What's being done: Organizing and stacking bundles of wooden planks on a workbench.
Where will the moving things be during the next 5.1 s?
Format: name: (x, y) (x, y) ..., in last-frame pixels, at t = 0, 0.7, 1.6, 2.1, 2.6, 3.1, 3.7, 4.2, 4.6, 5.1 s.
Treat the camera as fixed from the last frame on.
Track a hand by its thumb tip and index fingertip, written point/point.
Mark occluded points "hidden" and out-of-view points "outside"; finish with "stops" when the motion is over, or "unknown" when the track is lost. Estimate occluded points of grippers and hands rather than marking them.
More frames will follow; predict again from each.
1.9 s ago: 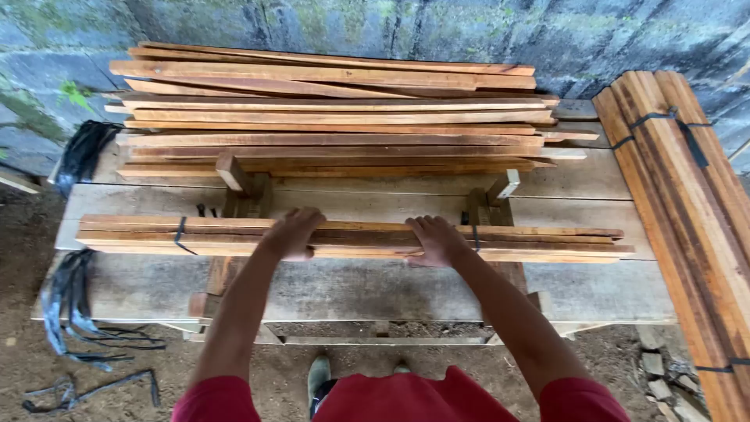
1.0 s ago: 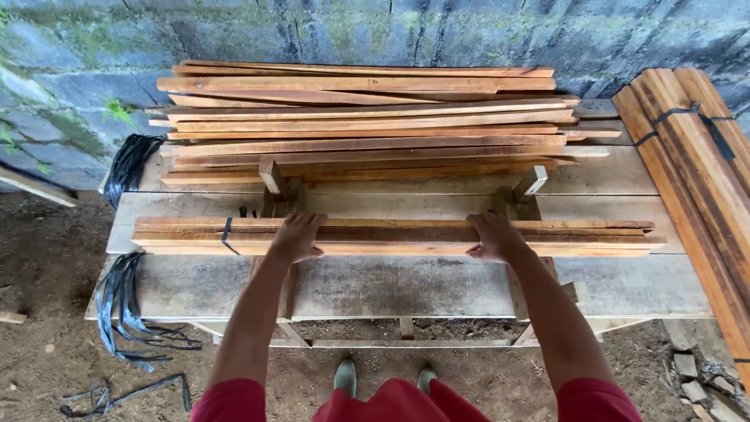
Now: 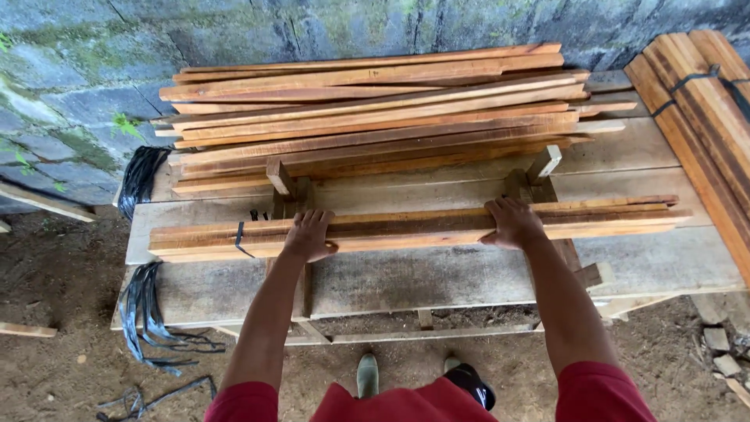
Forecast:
left hand: (333, 249)/(331, 218) (475, 253)/(471, 217) (494, 245)/(489, 215) (495, 244)/(491, 213) (496, 245)/(488, 212) (509, 242)/(490, 212) (508, 218)/(496, 212) (445, 227)/(426, 226) (349, 232)/(329, 225) (336, 264)/(335, 223)
right hand: (483, 241)/(490, 212) (505, 256)/(493, 216) (571, 244)/(576, 210) (590, 246)/(585, 210) (609, 240)/(615, 207) (612, 210)/(614, 204) (607, 199)/(613, 207) (525, 210)/(535, 215) (438, 230)/(457, 227) (439, 260)/(431, 209)

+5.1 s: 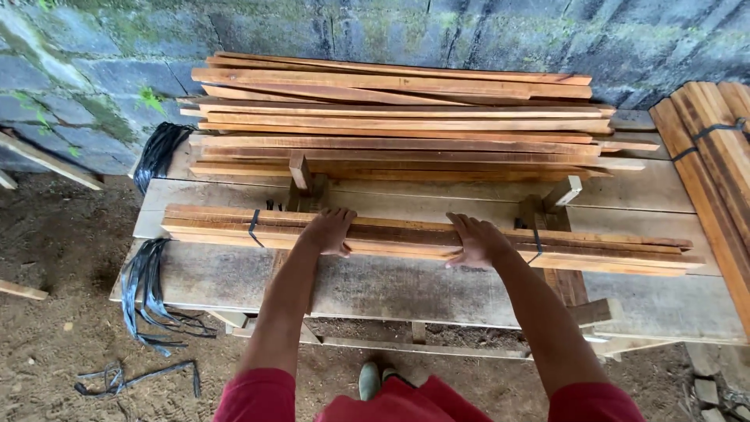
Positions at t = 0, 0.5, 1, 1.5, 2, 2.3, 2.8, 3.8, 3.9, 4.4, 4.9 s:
left hand: (348, 257)/(352, 216) (348, 249)/(353, 216) (346, 247)/(358, 209) (258, 238)/(264, 195) (243, 239)/(241, 206) (238, 237)/(237, 207) (220, 208)/(220, 192) (196, 206)/(200, 199) (189, 197)/(200, 199) (181, 199)/(191, 202) (285, 219)/(288, 189)
right hand: (450, 266)/(449, 215) (453, 257)/(459, 226) (436, 252)/(450, 221) (325, 246)/(334, 209) (299, 245)/(313, 211) (298, 242)/(312, 212) (290, 238)/(305, 205) (242, 237)/(261, 208) (244, 239)/(264, 207) (271, 237)/(273, 203) (347, 240)/(364, 212)

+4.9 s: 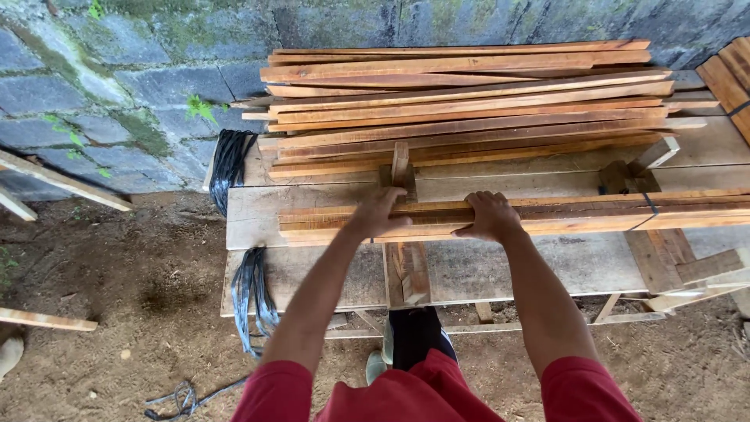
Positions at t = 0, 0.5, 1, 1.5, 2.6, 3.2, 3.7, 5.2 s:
tied bundle of wooden slats: (548, 216) (542, 214) (535, 217) (523, 219) (526, 233) (545, 214) (530, 208) (514, 203)
left hand: (409, 221)/(403, 191) (406, 237)/(399, 202) (410, 241)/(396, 208) (478, 240)/(459, 204) (497, 252)/(476, 220) (507, 222)/(488, 189) (486, 235)/(475, 196) (427, 221)/(438, 190)
right hand: (458, 236)/(469, 206) (455, 236)/(467, 206) (467, 240)/(462, 200) (564, 233)/(564, 197) (587, 247)/(595, 214) (601, 221)/(606, 189) (575, 234)/(592, 185) (602, 215)/(594, 183)

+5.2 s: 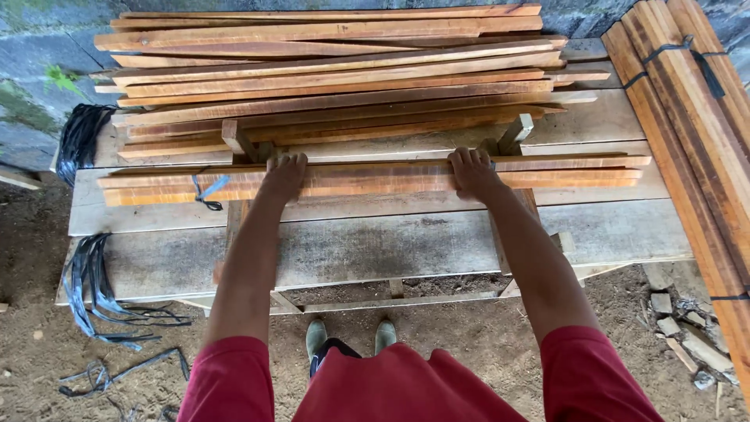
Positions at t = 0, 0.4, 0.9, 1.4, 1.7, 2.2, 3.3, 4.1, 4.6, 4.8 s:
tied bundle of wooden slats: (375, 179) (375, 168) (372, 164) (372, 166) (378, 168) (385, 173) (374, 173) (386, 167) stops
left hand: (292, 198)/(299, 165) (299, 192)/(302, 145) (298, 187)/(301, 143) (316, 186)/(303, 140) (321, 192)/(306, 145) (344, 200)/(321, 155) (478, 185)/(462, 154) stops
right hand: (462, 192)/(453, 159) (455, 188)/(459, 143) (456, 182)/(456, 138) (439, 190)/(454, 137) (408, 192)/(425, 139) (389, 195)/(399, 154) (490, 190)/(484, 149) (523, 180)/(526, 147) (543, 175)/(559, 147) (543, 176)/(558, 149)

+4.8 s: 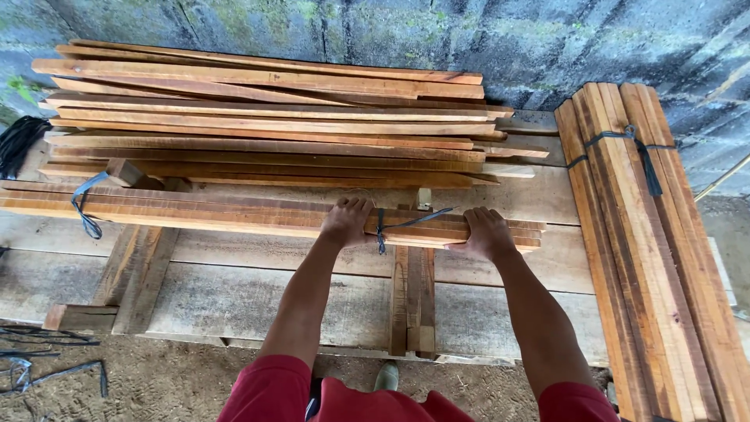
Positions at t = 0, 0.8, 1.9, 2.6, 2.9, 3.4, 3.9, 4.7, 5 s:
tied bundle of wooden slats: (272, 216) (262, 217) (275, 219) (263, 219) (266, 219) (264, 224) (260, 249) (265, 231) (268, 229)
left hand: (376, 242)/(368, 209) (375, 245)/(366, 210) (205, 234)/(199, 197) (199, 233)/(191, 195) (206, 233)/(190, 195) (210, 236)/(195, 201) (202, 263)/(184, 228) (206, 218)/(203, 196) (212, 219)/(206, 194)
right hand: (452, 245)/(467, 219) (462, 201)/(473, 209) (294, 236)/(308, 206) (298, 238)/(306, 200) (295, 237)/(314, 207) (294, 240)/(310, 211) (288, 270)/(313, 238) (297, 230)/(322, 206) (297, 226)/(324, 206)

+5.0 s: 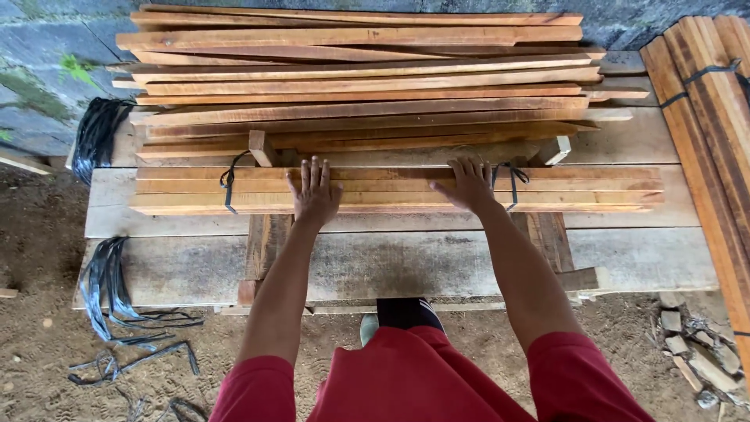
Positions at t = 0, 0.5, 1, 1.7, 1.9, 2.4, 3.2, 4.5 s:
tied bundle of wooden slats: (396, 190) (401, 188) (393, 191) (378, 167) (388, 155) (447, 175) (690, 233) (731, 234)
left hand: (339, 186)/(326, 161) (341, 203)/(339, 203) (326, 192)/(325, 212) (302, 167)/(302, 174) (299, 148)/(301, 153) (336, 146)/(328, 144) (662, 169)/(610, 159) (721, 149)/(667, 153)
right hand: (431, 184)/(448, 162) (435, 173)/(452, 177) (421, 172)/(450, 187) (449, 161)/(476, 177) (460, 151)/(492, 170) (527, 192)/(558, 206) outside outside

